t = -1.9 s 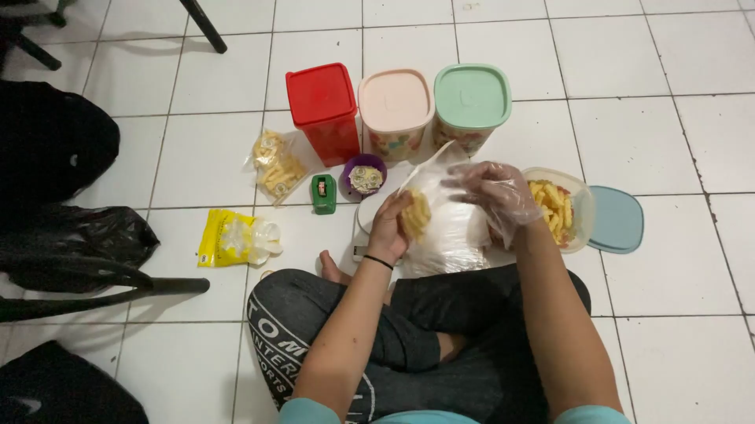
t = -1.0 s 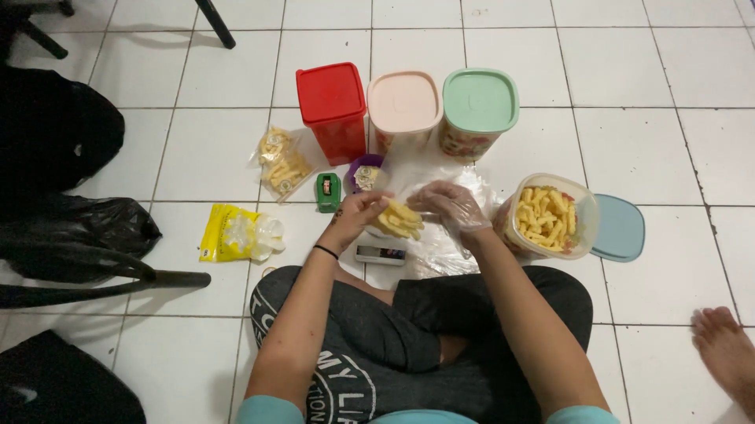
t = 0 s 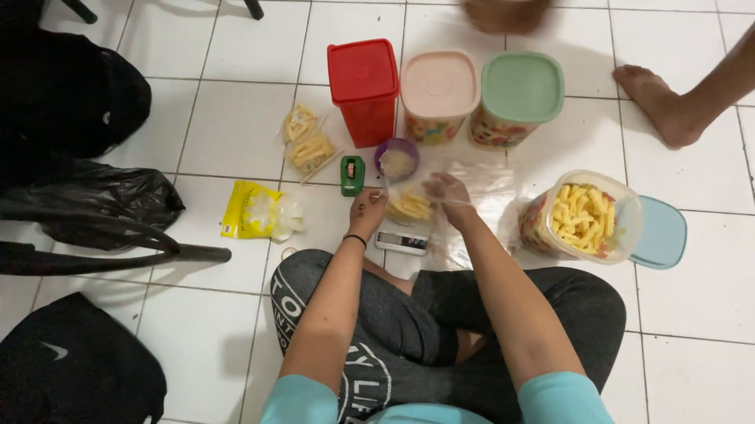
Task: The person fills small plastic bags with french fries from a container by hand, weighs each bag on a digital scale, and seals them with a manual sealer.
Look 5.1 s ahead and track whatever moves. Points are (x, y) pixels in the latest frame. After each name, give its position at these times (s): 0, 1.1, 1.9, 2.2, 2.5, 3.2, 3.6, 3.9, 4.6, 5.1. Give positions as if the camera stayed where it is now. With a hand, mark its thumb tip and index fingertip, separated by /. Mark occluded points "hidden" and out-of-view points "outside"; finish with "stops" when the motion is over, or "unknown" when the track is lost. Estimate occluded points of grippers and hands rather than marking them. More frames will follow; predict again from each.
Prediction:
clear plastic bag of fries: (409, 204) (409, 201) (424, 194) (441, 197) (453, 203) (460, 208) (459, 208) (453, 207) (447, 201) (402, 211)
single french fry: hidden hidden hidden hidden hidden (583, 174) (547, 171) (525, 178) hidden hidden
left hand: (384, 194)/(379, 194) (393, 199)/(385, 197) (417, 184)/(423, 186) (437, 194)/(438, 192) (450, 201)/(449, 197) (457, 204)/(455, 202) (456, 205)/(457, 202) (447, 200)/(448, 200) (418, 186)/(391, 176) (392, 185)/(400, 191)
right hand: (433, 179)/(430, 173) (435, 192)/(445, 177) (450, 198)/(453, 195) (567, 182)/(571, 182) (534, 218)/(548, 198) (579, 206)/(577, 196) (543, 209)/(538, 199) (531, 208)/(526, 208) (460, 190)/(454, 189) (410, 198)/(413, 193)

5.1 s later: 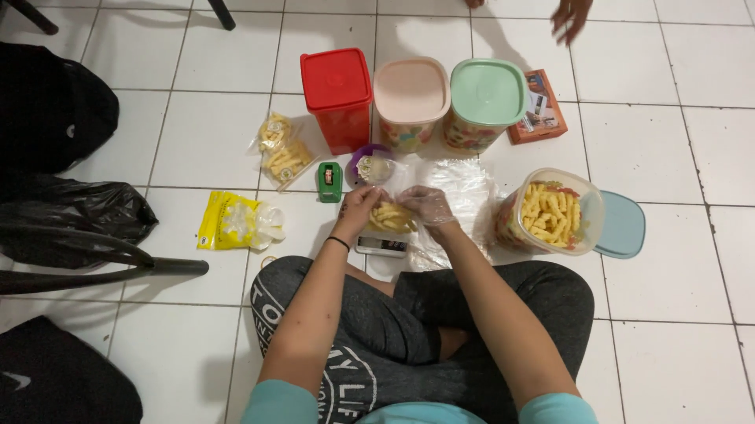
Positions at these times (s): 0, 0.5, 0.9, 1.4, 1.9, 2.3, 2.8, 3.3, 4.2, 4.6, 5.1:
clear plastic bag of fries: (390, 213) (386, 220) (390, 211) (386, 203) (386, 203) (390, 202) (389, 187) (415, 189) (439, 198) stops
left hand: (380, 187)/(387, 193) (369, 190)/(379, 201) (358, 192)/(359, 194) (358, 192)/(354, 194) (361, 193)/(357, 196) (370, 201)/(362, 202) (371, 188)/(360, 198) (403, 184)/(403, 187) (426, 194)/(423, 197) stops
right hand: (398, 199)/(400, 195) (393, 212)/(394, 207) (407, 192)/(406, 193) (406, 188)/(422, 184) (405, 192)/(418, 185) (403, 193)/(417, 182) (410, 184)/(411, 184) (479, 199)/(475, 206) (523, 207)/(527, 201) (517, 211)/(530, 204) (547, 187)/(550, 189)

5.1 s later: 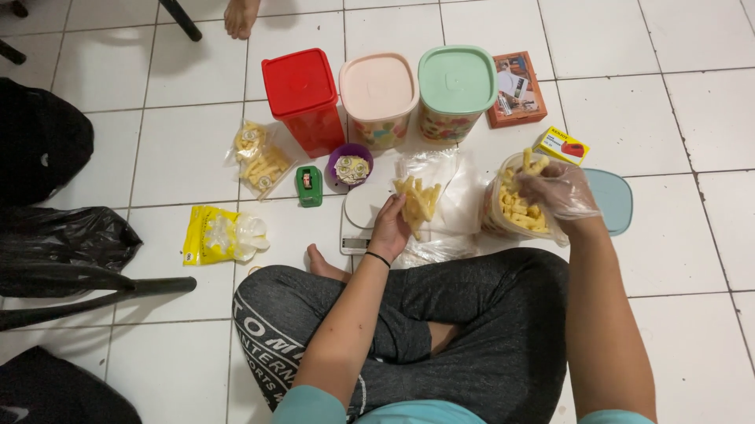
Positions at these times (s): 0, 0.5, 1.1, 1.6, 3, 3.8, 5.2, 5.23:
clear plastic bag of fries: (419, 198) (423, 208) (416, 207) (421, 208) (395, 204) (371, 227) (370, 204) (370, 204)
small bunch of french fries: (532, 164) (472, 189) (523, 165) (481, 202) hidden hidden hidden hidden
left hand: (403, 195)/(400, 200) (405, 203)/(406, 211) (396, 200)/(408, 198) (404, 201)/(408, 199) (383, 190)/(350, 170) (368, 206)/(368, 203) (335, 209)/(339, 201) (335, 209)/(339, 201)
right hand: (519, 177)/(523, 177) (465, 199)/(467, 196) (510, 179)/(522, 186) (469, 198)/(469, 183) (404, 191)/(402, 190) (378, 214)/(378, 205) (399, 196)/(407, 182) (399, 196)/(407, 183)

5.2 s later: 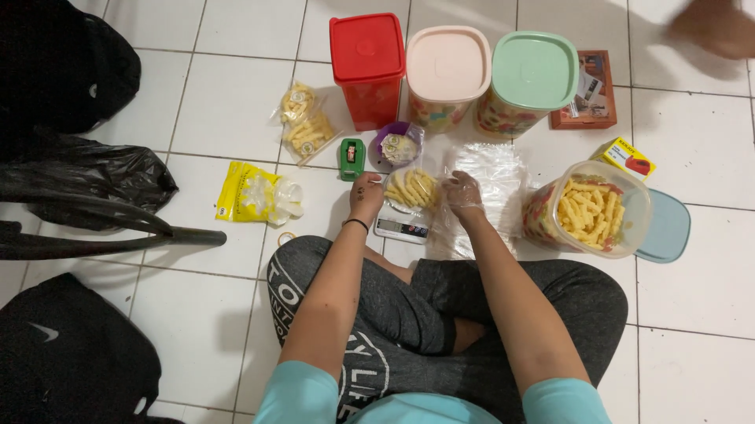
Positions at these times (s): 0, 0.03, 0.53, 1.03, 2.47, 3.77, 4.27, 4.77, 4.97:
clear plastic bag of fries: (413, 187) (413, 187) (414, 191) (388, 167) (374, 164) (413, 192) (405, 197) stops
left hand: (377, 187)/(381, 180) (377, 187)/(381, 180) (382, 189)/(384, 183) (375, 154)/(380, 152) (358, 158)/(363, 155) (363, 172)/(358, 174) (368, 172)/(362, 173) (375, 175)/(370, 176) (377, 176)/(370, 177)
right hand: (443, 183)/(453, 171) (444, 184)/(453, 171) (442, 187)/(448, 174) (418, 178)/(417, 168) (427, 223)/(431, 203) (433, 173)/(430, 172) (439, 183)/(452, 172) stops

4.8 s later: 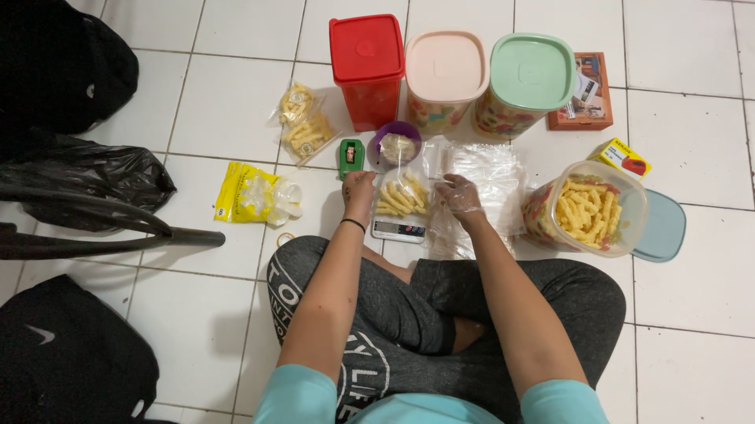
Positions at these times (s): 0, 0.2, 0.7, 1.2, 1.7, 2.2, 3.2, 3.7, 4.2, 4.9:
clear plastic bag of fries: (402, 194) (402, 194) (407, 200) (359, 153) (351, 144) (361, 141) (361, 149) stops
left hand: (372, 173)/(367, 174) (374, 174)/(367, 175) (391, 182)/(372, 185) (338, 140)/(348, 139) (326, 134)/(335, 129) (339, 132)/(349, 128) stops
right hand: (436, 187)/(446, 175) (433, 184)/(446, 172) (422, 180)/(424, 177) (432, 118)/(412, 134) (409, 156)/(411, 152) (388, 134)/(395, 129) (405, 145)/(418, 131) (402, 156)/(403, 150) (410, 112)/(398, 118) (392, 141)/(402, 122)

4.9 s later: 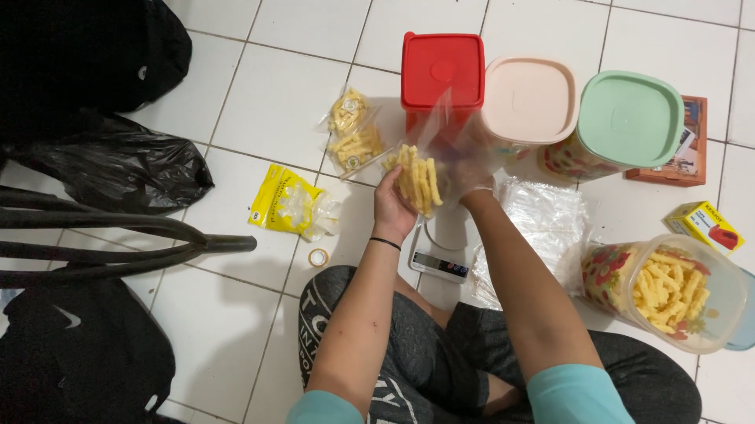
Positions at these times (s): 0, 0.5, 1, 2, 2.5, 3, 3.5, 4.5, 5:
clear plastic bag of fries: (419, 178) (413, 179) (416, 187) (428, 217) (442, 228) (438, 230) (440, 230) (461, 231) (469, 238)
small paper label: hidden hidden (495, 156) (530, 206) (476, 221) hidden hidden hidden hidden
left hand: (397, 164)/(407, 159) (392, 166)/(401, 161) (396, 174)/(404, 169) (411, 205)/(417, 198) (431, 212)/(428, 198) (433, 211)/(430, 203) (424, 204)/(433, 205) (448, 228)/(446, 195) (468, 233)/(459, 221)
right hand: (447, 167)/(460, 148) (451, 180)/(455, 159) (490, 157)/(498, 144) (529, 204)/(531, 194) (484, 232)/(489, 223) (461, 241)/(465, 240) (478, 229)/(471, 217) (497, 219)/(493, 208) (516, 223)/(516, 197)

